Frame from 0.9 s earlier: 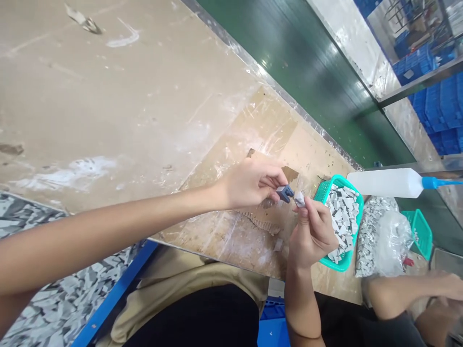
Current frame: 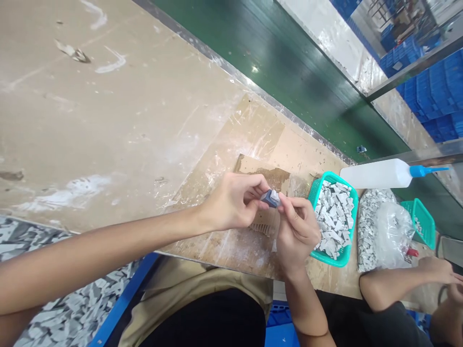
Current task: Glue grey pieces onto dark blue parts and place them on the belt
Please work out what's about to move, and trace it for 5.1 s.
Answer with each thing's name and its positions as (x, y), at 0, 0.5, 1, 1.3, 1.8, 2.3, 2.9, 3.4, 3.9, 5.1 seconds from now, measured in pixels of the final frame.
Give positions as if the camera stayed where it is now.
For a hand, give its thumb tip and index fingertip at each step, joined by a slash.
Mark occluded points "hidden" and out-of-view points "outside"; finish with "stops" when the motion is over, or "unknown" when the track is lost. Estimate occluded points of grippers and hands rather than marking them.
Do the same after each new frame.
dark blue part: (270, 199) (263, 190) (247, 152) (233, 141) (220, 139) (223, 147) (224, 136) (249, 78) (238, 54) (238, 54)
small grey piece: (275, 196) (268, 188) (256, 142) (244, 129) (252, 136) (250, 147) (243, 137) hidden hidden hidden
dark blue part: (361, 148) (361, 148) (361, 148) (361, 148) (361, 148) (361, 148) (361, 148) (361, 148) (371, 117) (256, 141)
left hand: (262, 205)/(269, 204) (263, 199)/(266, 194) (249, 160)/(256, 141) (234, 148)/(239, 127) (242, 151)/(253, 134) (247, 154)/(249, 147) (249, 139)/(246, 135) (291, 64)/(282, 62) (331, 100)/(325, 98) (267, 149)/(257, 135)
right hand: (285, 207)/(280, 195) (278, 207)/(274, 191) (333, 203)/(367, 175) (355, 195)/(351, 185) (350, 198)/(342, 187) (336, 201)/(332, 188) (330, 199)/(321, 187) (354, 198)/(341, 189) (373, 198)/(362, 190) (292, 228)/(283, 209)

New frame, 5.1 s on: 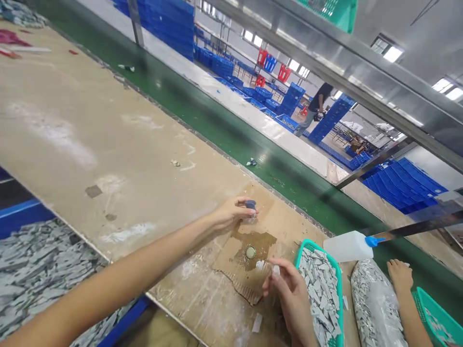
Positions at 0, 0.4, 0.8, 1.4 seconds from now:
dark blue part: (250, 206) (238, 211) (223, 211) (220, 214)
small grey piece: (276, 271) (270, 268) (260, 253) (254, 253)
right hand: (271, 277)/(267, 263) (271, 271)/(265, 262) (262, 260)/(262, 254) (258, 263)/(257, 253)

